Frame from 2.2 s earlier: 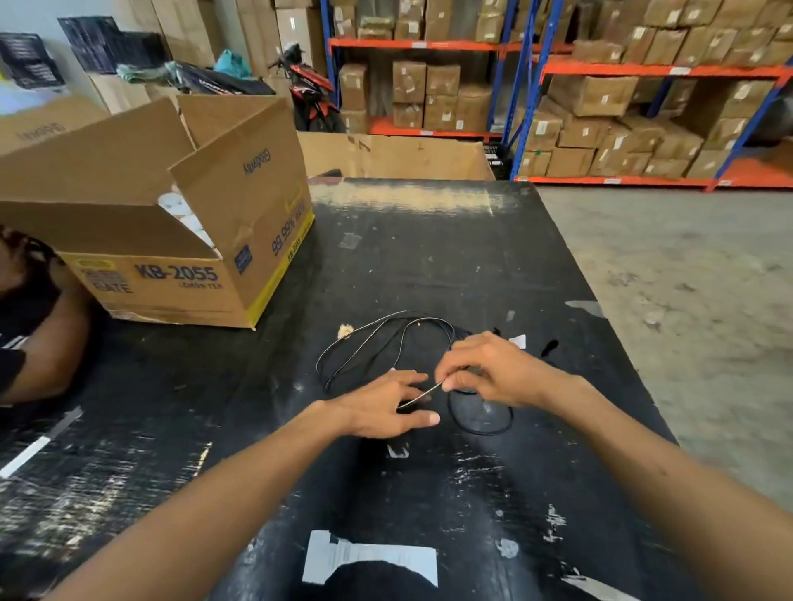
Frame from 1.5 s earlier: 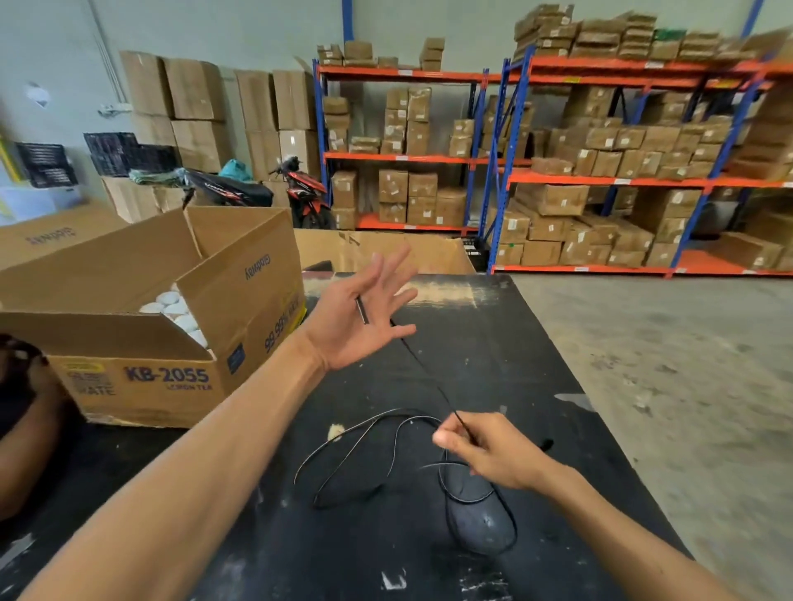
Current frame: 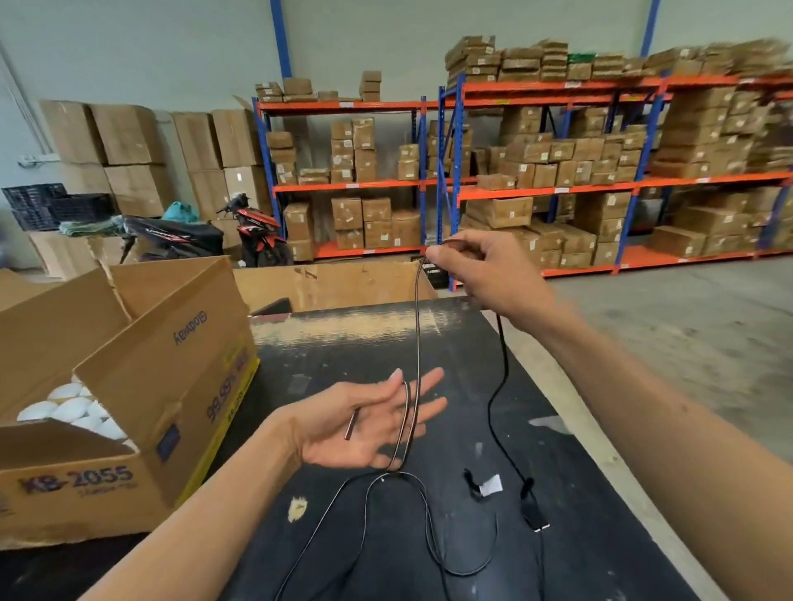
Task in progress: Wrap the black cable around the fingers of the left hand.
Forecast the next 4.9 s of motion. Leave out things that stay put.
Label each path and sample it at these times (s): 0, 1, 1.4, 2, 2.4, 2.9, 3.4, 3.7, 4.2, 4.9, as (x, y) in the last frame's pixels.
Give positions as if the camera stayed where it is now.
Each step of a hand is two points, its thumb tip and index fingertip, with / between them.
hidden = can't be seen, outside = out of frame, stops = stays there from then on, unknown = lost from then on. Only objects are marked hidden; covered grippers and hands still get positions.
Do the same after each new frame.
black cable: (409, 427) (416, 394) (311, 278) (291, 310) (299, 294) (411, 399) (320, 303) (389, 384) (332, 293) (367, 318)
left hand: (410, 377)/(447, 375) (416, 340)/(456, 333) (281, 229)/(313, 220) (259, 270)/(288, 266) (277, 252)/(305, 250) (421, 356)/(459, 352) (299, 251)/(328, 244) (401, 336)/(431, 340) (304, 243)/(336, 231) (350, 260)/(397, 249)
right hand: (429, 248)/(436, 263) (412, 279)/(424, 282) (404, 410)/(423, 424) (469, 413)/(490, 420) (451, 468)/(480, 480) (426, 272)/(427, 274) (417, 411)/(423, 421) (432, 293)/(440, 295) (391, 409)/(389, 434) (399, 335)/(401, 369)

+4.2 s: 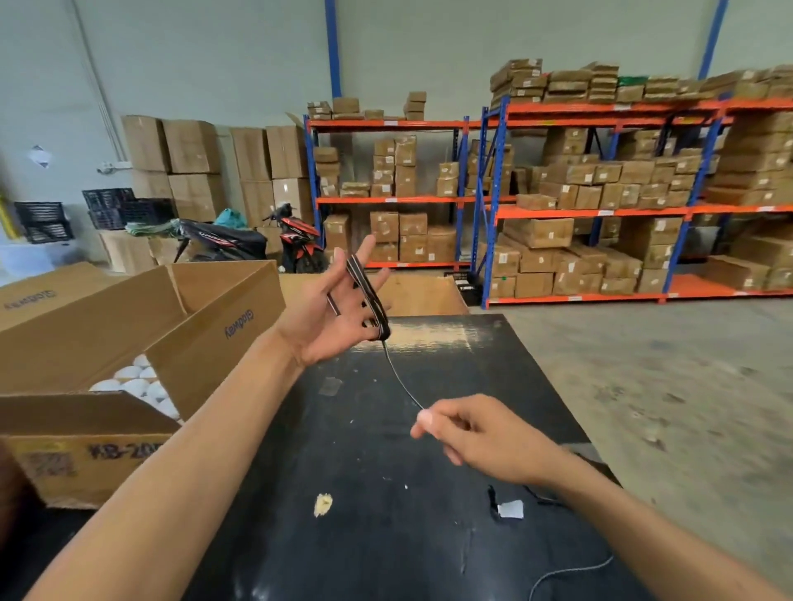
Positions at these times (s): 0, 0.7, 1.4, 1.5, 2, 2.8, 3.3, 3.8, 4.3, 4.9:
black cable: (370, 300) (403, 325) (426, 400) (420, 356) (375, 380) (382, 384) (415, 410) (419, 333) (380, 359) (427, 406)
left hand: (350, 252)/(378, 243) (392, 269)/(435, 262) (436, 350)/(474, 353) (416, 302)/(461, 301) (383, 332)/(410, 338) (401, 335)/(417, 336) (432, 365)/(447, 365) (416, 278)/(452, 276) (396, 313)/(411, 314) (446, 352)/(480, 403)
right hand: (420, 413)/(416, 437) (431, 344)/(431, 376) (453, 287)/(460, 297) (442, 328)/(442, 345) (443, 297)/(443, 319) (429, 363)/(430, 379) (437, 322)/(431, 336) (436, 383)/(430, 338) (432, 356)/(430, 378) (473, 317)/(473, 330)

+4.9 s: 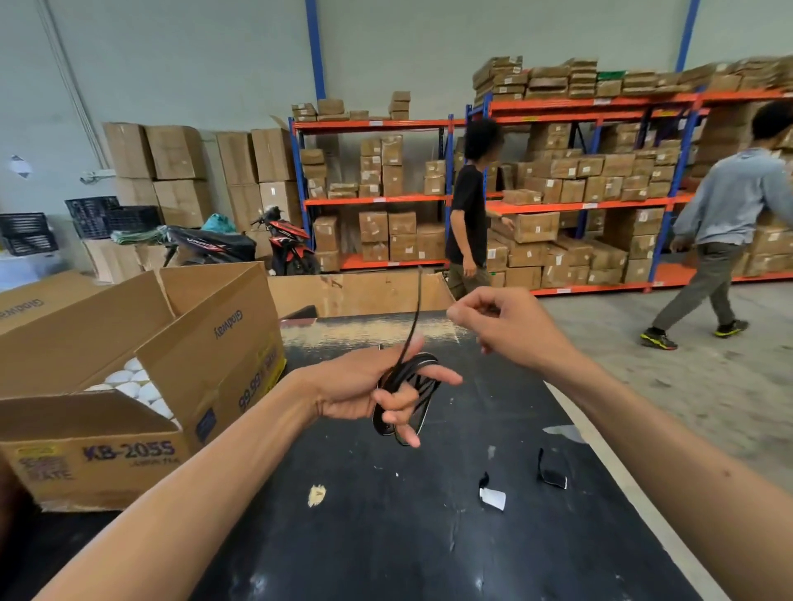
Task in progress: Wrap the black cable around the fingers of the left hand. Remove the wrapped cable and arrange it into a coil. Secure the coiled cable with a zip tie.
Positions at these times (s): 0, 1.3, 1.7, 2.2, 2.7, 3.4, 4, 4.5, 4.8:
black cable: (408, 390) (406, 375) (409, 370) (409, 396) (425, 413) (433, 424) (411, 439) (412, 451) (426, 428)
black tie strap with white tag: (491, 496) (491, 496) (491, 496) (491, 496) (491, 496) (491, 496) (491, 496) (470, 467) (441, 424)
left hand: (424, 339)/(458, 386) (390, 315)/(385, 356) (390, 326)/(395, 353) (380, 352)/(382, 378) (398, 382)/(416, 397) (429, 382)/(436, 387) (399, 413)/(404, 412) (397, 426)/(402, 423) (410, 401)/(414, 394)
right hand: (448, 305)/(450, 317) (400, 333)/(398, 334) (428, 329)/(413, 313) (426, 354)/(412, 356) (447, 371)/(442, 393) (453, 374)/(447, 359) (498, 476)/(468, 464) (471, 467)/(471, 465) (439, 439)/(452, 452)

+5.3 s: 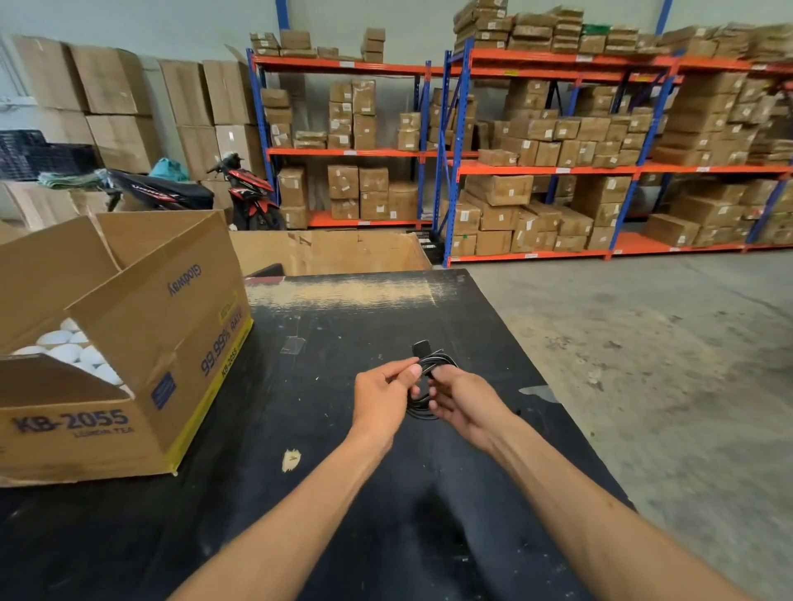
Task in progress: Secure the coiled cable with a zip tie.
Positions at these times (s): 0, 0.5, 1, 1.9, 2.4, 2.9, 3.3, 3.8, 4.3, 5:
black cable: (429, 385) (420, 387) (417, 390) (431, 397) (428, 400) (434, 402) (428, 411) (416, 387) (439, 368) (428, 385)
black tie strap with white tag: (423, 356) (421, 357) (419, 355) (426, 360) (458, 394) (468, 407) (446, 424) (446, 389) hidden hidden
black tie strap with white tag: (527, 434) (527, 434) (527, 434) (527, 434) (527, 434) (527, 434) (523, 433) (479, 388) (449, 369) (422, 363)
left hand: (416, 370)/(418, 360) (410, 374)/(410, 362) (407, 372)/(410, 362) (415, 371)/(417, 361) (416, 376)/(427, 360) (418, 383)/(428, 372) (422, 402)/(427, 392) (406, 384)/(406, 368) (432, 366)/(431, 346) (430, 380)/(432, 370)
right hand: (432, 376)/(426, 374) (425, 380)/(414, 381) (436, 404)/(421, 381) (437, 360)/(427, 345) (445, 386)/(434, 360) (456, 394)/(453, 385) (540, 431)/(521, 426) (481, 375)/(485, 381) (458, 359)/(454, 366) (442, 373)/(445, 365)

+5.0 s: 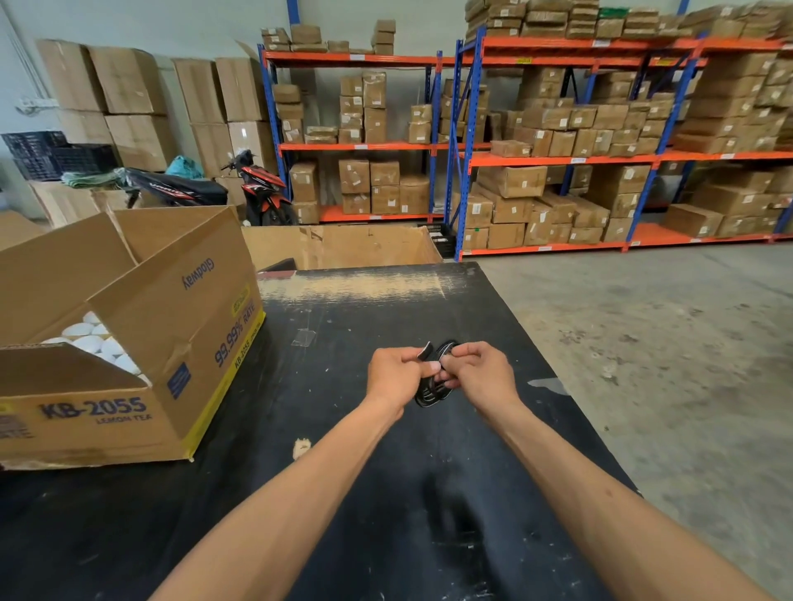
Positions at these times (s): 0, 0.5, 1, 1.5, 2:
black cable: (435, 375) (438, 385) (446, 354) (475, 400) (482, 419)
black tie strap with white tag: hidden hidden (466, 347) (508, 412) (509, 421)
black tie strap with white tag: (428, 353) (439, 370) (450, 373) (461, 375) (463, 394)
left hand: (437, 370)/(439, 361) (420, 381)/(424, 383) (431, 343)/(423, 330) (459, 392)/(463, 392) (468, 413)/(463, 412)
right hand: (449, 363)/(452, 356) (435, 353)/(436, 357) (468, 354)/(480, 342) (499, 396)/(497, 401) (505, 416)/(508, 415)

